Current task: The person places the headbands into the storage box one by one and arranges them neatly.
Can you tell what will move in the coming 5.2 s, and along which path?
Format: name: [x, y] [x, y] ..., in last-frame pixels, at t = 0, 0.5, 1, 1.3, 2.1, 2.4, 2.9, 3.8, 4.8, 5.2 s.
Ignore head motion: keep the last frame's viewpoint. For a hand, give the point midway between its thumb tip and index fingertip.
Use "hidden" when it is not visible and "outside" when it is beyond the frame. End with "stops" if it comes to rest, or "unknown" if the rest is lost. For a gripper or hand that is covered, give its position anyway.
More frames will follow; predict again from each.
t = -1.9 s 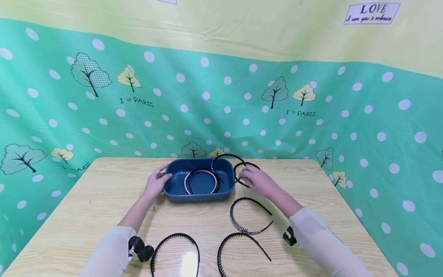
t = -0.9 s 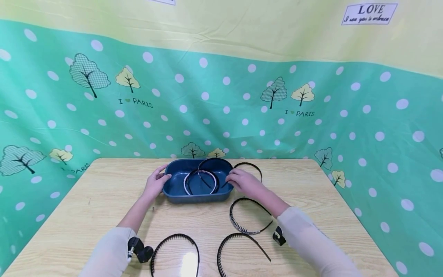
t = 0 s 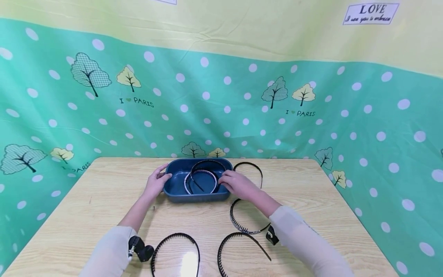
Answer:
right hand: [217, 185] [214, 186] [212, 186] [212, 186] [211, 187] [211, 187] [211, 187] [211, 187] [216, 178] [220, 174]

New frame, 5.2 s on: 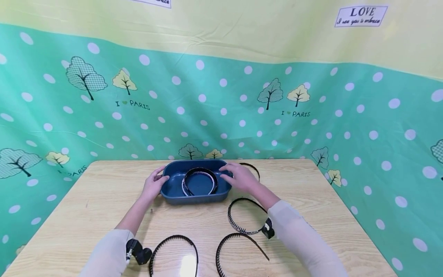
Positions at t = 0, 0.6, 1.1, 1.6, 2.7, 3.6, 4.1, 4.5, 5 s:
right hand: [217, 175] [233, 163] [246, 160] [254, 162] [256, 170] [256, 177] [258, 178] stops

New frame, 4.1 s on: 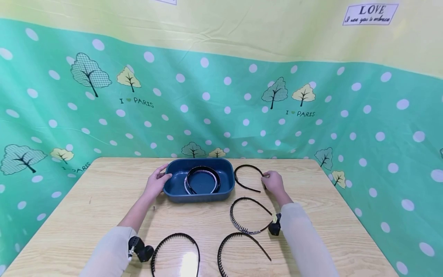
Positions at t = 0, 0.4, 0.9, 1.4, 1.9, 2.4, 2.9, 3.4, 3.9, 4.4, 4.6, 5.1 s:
black toothed headband: [249, 177] [250, 177] [251, 175] [250, 173] [250, 172] [249, 170] [247, 168] [244, 168] [240, 167] [233, 168] [230, 169] [222, 170]
right hand: [261, 177] [262, 177] [264, 176] [263, 173] [264, 173] [263, 171] [262, 170] [259, 169] [254, 169] [247, 169] [244, 170] [236, 170]

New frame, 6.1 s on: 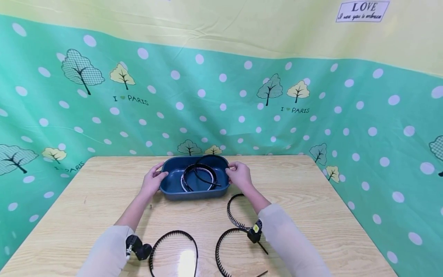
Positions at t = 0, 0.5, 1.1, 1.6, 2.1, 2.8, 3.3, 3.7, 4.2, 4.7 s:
black toothed headband: [210, 169] [209, 168] [207, 169] [204, 170] [201, 172] [201, 174] stops
right hand: [224, 168] [222, 168] [219, 168] [216, 168] [213, 170] [213, 171] [212, 171] [209, 171] [209, 171] [214, 171]

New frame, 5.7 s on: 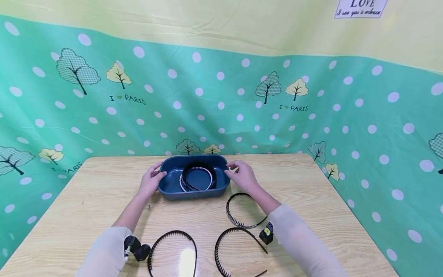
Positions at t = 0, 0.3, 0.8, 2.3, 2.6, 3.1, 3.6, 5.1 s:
black patterned toothed headband: [246, 210] [246, 210] [246, 210] [246, 210] [246, 210] [246, 210] [246, 210] [250, 202]
right hand: [224, 169] [227, 170] [232, 173] [232, 194] [231, 196] [230, 199] [229, 200] [243, 186]

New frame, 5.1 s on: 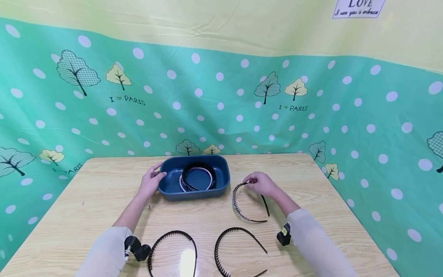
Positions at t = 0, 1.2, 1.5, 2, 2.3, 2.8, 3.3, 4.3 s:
black patterned toothed headband: [250, 202] [248, 195] [247, 194] [248, 192] [247, 190] [246, 187] [244, 183] [239, 179]
right hand: [242, 186] [249, 179] [249, 178] [251, 176] [251, 174] [250, 172] [248, 168] [246, 164]

